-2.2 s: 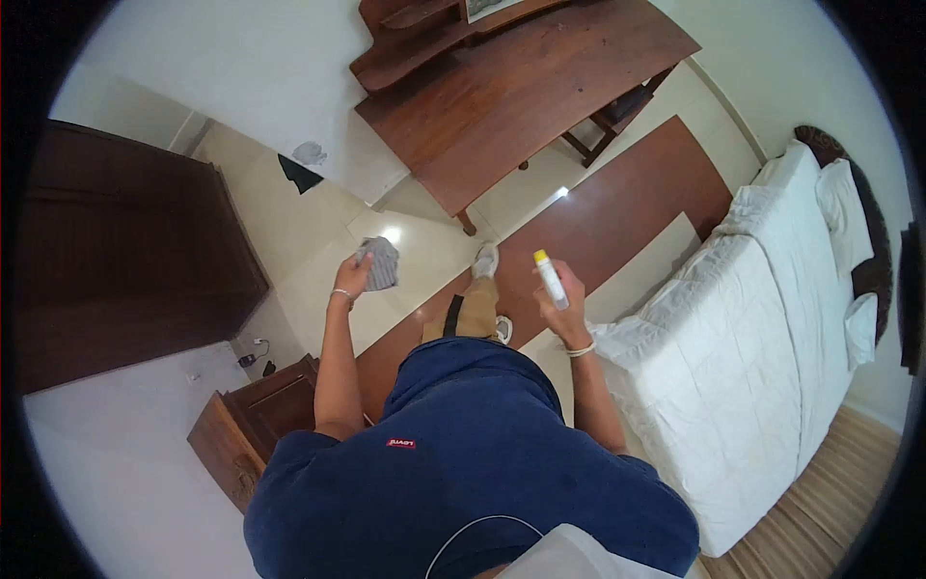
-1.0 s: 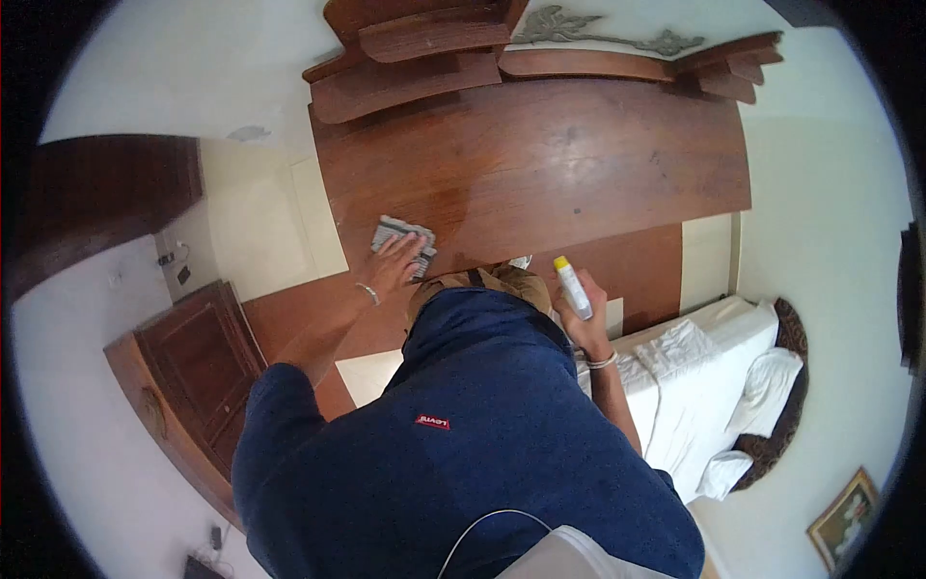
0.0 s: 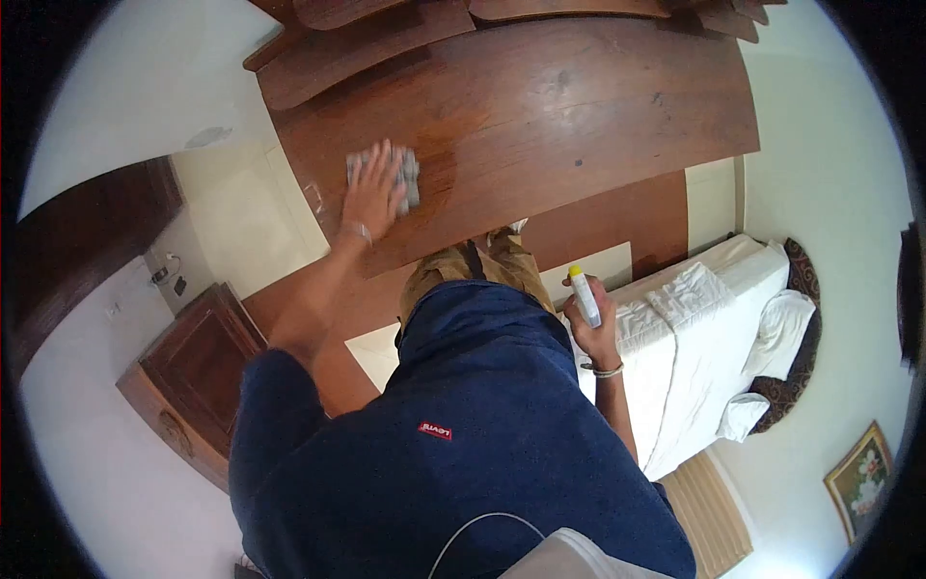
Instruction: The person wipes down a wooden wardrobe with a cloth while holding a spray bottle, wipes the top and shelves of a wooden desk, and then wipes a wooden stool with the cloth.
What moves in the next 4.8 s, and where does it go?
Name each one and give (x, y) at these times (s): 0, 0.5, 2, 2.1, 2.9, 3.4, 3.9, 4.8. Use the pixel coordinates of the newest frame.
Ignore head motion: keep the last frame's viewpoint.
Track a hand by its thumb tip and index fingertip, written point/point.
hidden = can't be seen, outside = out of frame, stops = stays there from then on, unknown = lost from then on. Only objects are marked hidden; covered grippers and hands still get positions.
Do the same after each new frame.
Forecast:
grey striped cloth: (386, 179) (470, 112) (302, 65) (338, 49) (184, 133) outside outside outside
spray bottle with yellow nozzle: (584, 297) (576, 329) (582, 309) (582, 307) (583, 301) (586, 295) (583, 298) (577, 298)
left hand: (402, 183)/(394, 149) (492, 132)/(498, 115) (339, 57)/(295, 47) (384, 43)/(342, 26) (207, 115)/(191, 117) outside (370, 1)/outside outside
right hand: (571, 305)/(568, 285) (566, 334)/(569, 314) (570, 322)/(573, 300) (570, 320)/(574, 299) (575, 308)/(579, 291) (575, 310)/(581, 285) (569, 309)/(575, 291) (567, 309)/(570, 292)

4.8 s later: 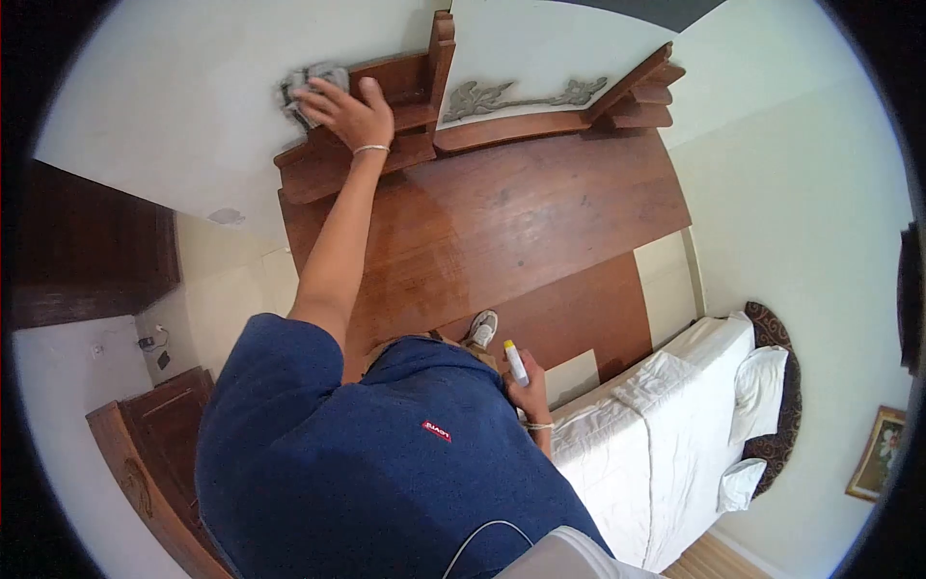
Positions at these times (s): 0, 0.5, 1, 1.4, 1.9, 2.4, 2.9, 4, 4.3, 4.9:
grey striped cloth: (315, 91) (388, 68) (384, 82) (285, 136) (322, 168) (401, 156) (414, 293) (353, 192) (450, 207) (489, 176)
spray bottle with yellow nozzle: (517, 363) (521, 364) (520, 362) (519, 366) (510, 358) (515, 356) (516, 362) (563, 360) (602, 371) (625, 366)
left hand: (361, 85)/(321, 81) (382, 89)/(416, 66) (369, 103)/(402, 87) (291, 158)/(298, 129) (371, 152)/(340, 143) (399, 181)/(419, 159) (403, 321)/(422, 307) (370, 208)/(365, 191) (474, 237)/(463, 212) (435, 187)/(418, 173)
right hand: (509, 374)/(510, 359) (512, 375)/(514, 359) (513, 374)/(515, 357) (510, 378)/(512, 360) (507, 371)/(507, 353) (506, 368)/(512, 346) (510, 373)/(513, 354) (551, 364)/(556, 348) (593, 378)/(598, 361) (620, 372)/(618, 359)

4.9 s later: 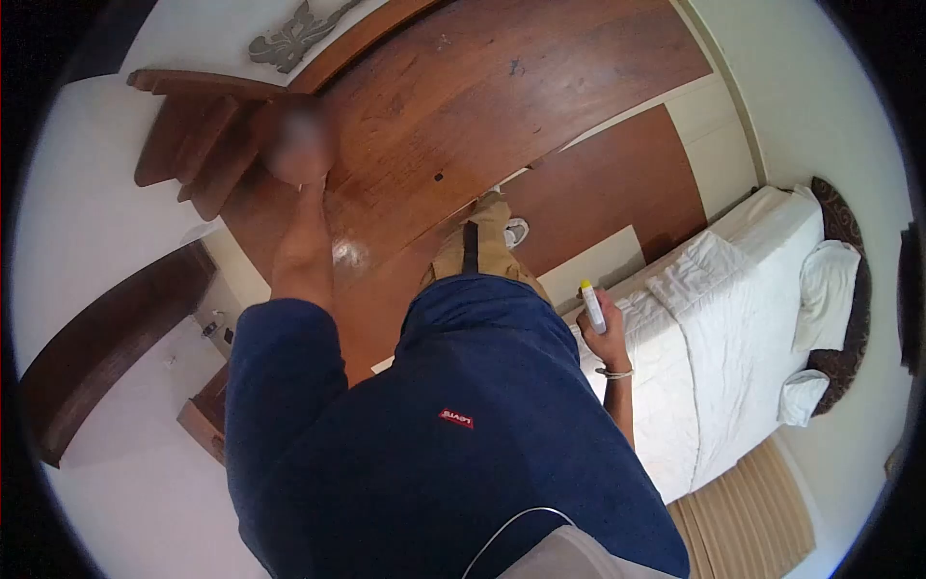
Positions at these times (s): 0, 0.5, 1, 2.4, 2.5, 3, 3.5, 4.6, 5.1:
grey striped cloth: (365, 99) (395, 54) (378, 56) (492, 136) (403, 151) (485, 110) (445, 12) (589, 78) (588, 73)
spray bottle with yellow nozzle: (593, 307) (619, 250) (616, 240) (656, 222) (660, 221) (635, 221) (639, 227) (648, 204) (649, 231)
left hand: (322, 137)/(302, 131) (419, 75)/(412, 59) (397, 61)/(385, 53) (486, 160)/(485, 147) (416, 178)/(404, 166) (469, 125)/(474, 105) (461, 28)/(466, 16) (574, 85)/(582, 68) (565, 83)/(581, 74)
right hand: (585, 316)/(584, 297) (606, 266)/(604, 245) (610, 251)/(604, 229) (647, 237)/(642, 217) (651, 235)/(647, 215) (632, 233)/(629, 211) (628, 238)/(633, 216) (634, 214)/(641, 185) (637, 235)/(646, 211)

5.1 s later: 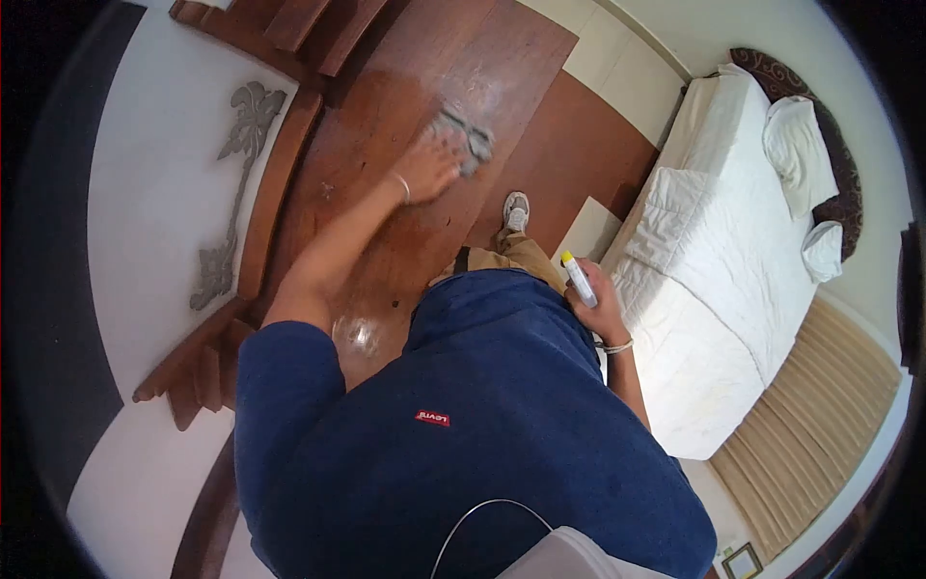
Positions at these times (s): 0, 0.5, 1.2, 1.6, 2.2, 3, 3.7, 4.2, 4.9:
grey striped cloth: (462, 140) (375, 136) (462, 141) (368, 120) (362, 155) (448, 201) (486, 140) (518, 44) (365, 52)
spray bottle with yellow nozzle: (580, 279) (585, 267) (596, 278) (588, 287) (585, 282) (577, 276) (645, 148) (691, 150) (684, 158)
left hand: (446, 167)/(456, 144) (406, 166)/(390, 148) (456, 169)/(458, 138) (404, 144)/(376, 120) (397, 169)/(365, 152) (456, 221)/(454, 190) (497, 156)/(479, 129) (533, 56)/(513, 37) (385, 28)/(360, 38)
right hand: (572, 288)/(570, 263) (575, 280)/(573, 253) (586, 289)/(584, 267) (581, 295)/(577, 275) (579, 291)/(574, 272) (572, 289)/(566, 268) (632, 152)/(635, 143) (680, 154)/(678, 143) (677, 162)/(673, 153)

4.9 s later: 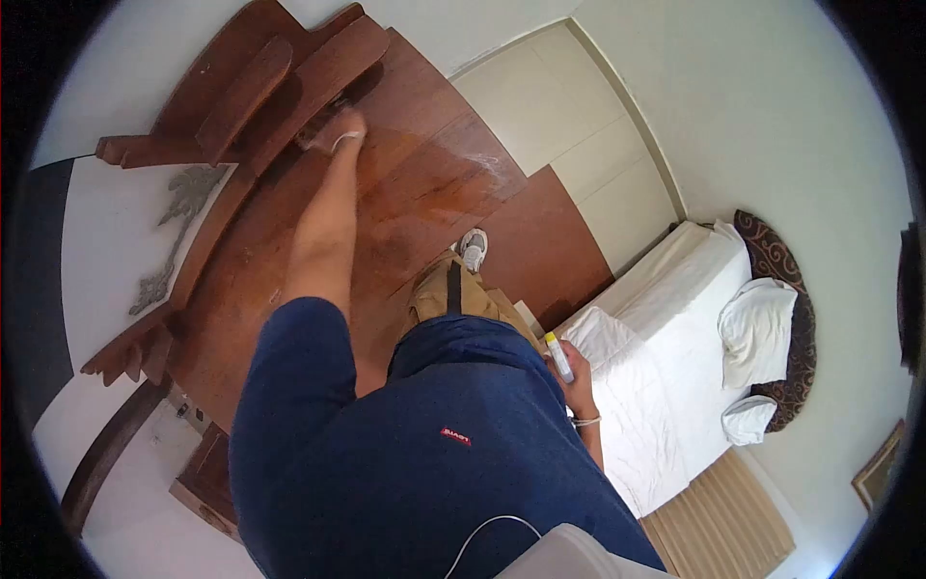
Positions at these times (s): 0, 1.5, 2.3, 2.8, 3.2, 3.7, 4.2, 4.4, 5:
grey striped cloth: (323, 124) (488, 161) (490, 174) (313, 299) (245, 266) (219, 113) (215, 133) (255, 146) (370, 28)
spray bottle with yellow nozzle: (560, 358) (569, 367) (569, 345) (571, 333) (533, 323) (561, 291) (559, 277) (570, 278) (559, 282)
left hand: (347, 105)/(327, 103) (491, 189)/(490, 157) (504, 195)/(494, 164) (330, 297)/(310, 284) (243, 273)/(241, 268) (252, 96)/(226, 86) (238, 139)/(217, 118) (271, 155)/(254, 135) (404, 33)/(379, 11)
right hand: (549, 360)/(552, 348) (556, 371)/(561, 355) (558, 354)/(557, 336) (562, 340)/(559, 322) (500, 327)/(502, 312) (526, 284)/(536, 261) (530, 274)/(537, 259) (541, 272)/(553, 257) (529, 276)/(542, 260)

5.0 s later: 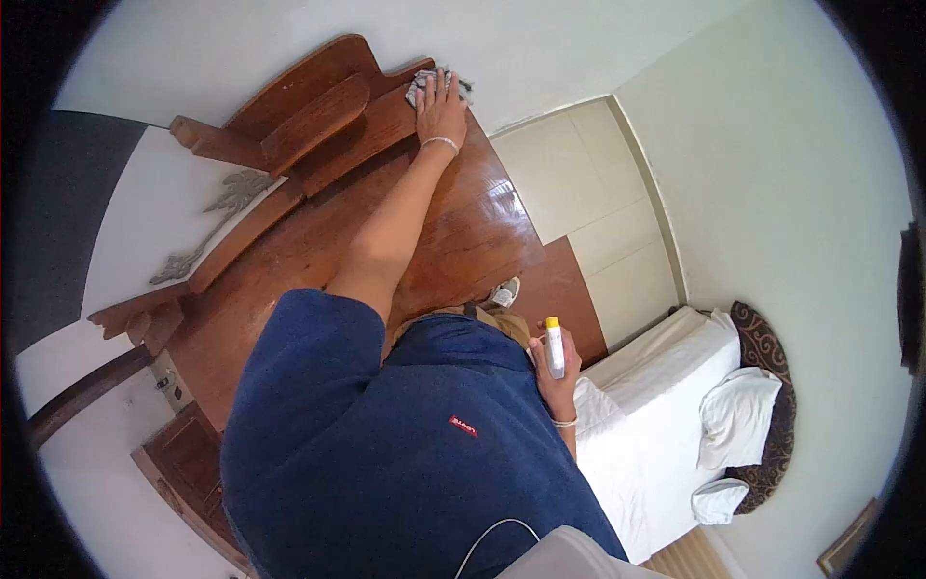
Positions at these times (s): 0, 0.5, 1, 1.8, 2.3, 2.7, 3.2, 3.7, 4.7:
grey striped cloth: (438, 88) (314, 168) (271, 107) (269, 92) (319, 85) (336, 144) (333, 138) (377, 103) (490, 37)
spray bottle with yellow nozzle: (556, 349) (551, 332) (563, 337) (559, 328) (564, 333) (559, 334) (556, 334) (557, 335) (562, 339)
left hand: (466, 101)/(450, 74) (312, 186)/(306, 160) (293, 107)/(284, 91) (279, 103)/(275, 85) (332, 102)/(336, 88) (333, 152)/(330, 145) (334, 143)/(308, 149) (303, 147)/(286, 169) (477, 53)/(476, 36)
right hand: (531, 340)/(545, 328) (528, 331)/(537, 317) (542, 331)/(551, 321) (538, 325)/(548, 314) (546, 326)/(555, 316) (543, 328)/(552, 320) (537, 329)/(549, 319) (537, 330)/(551, 318) (546, 331)/(557, 325)

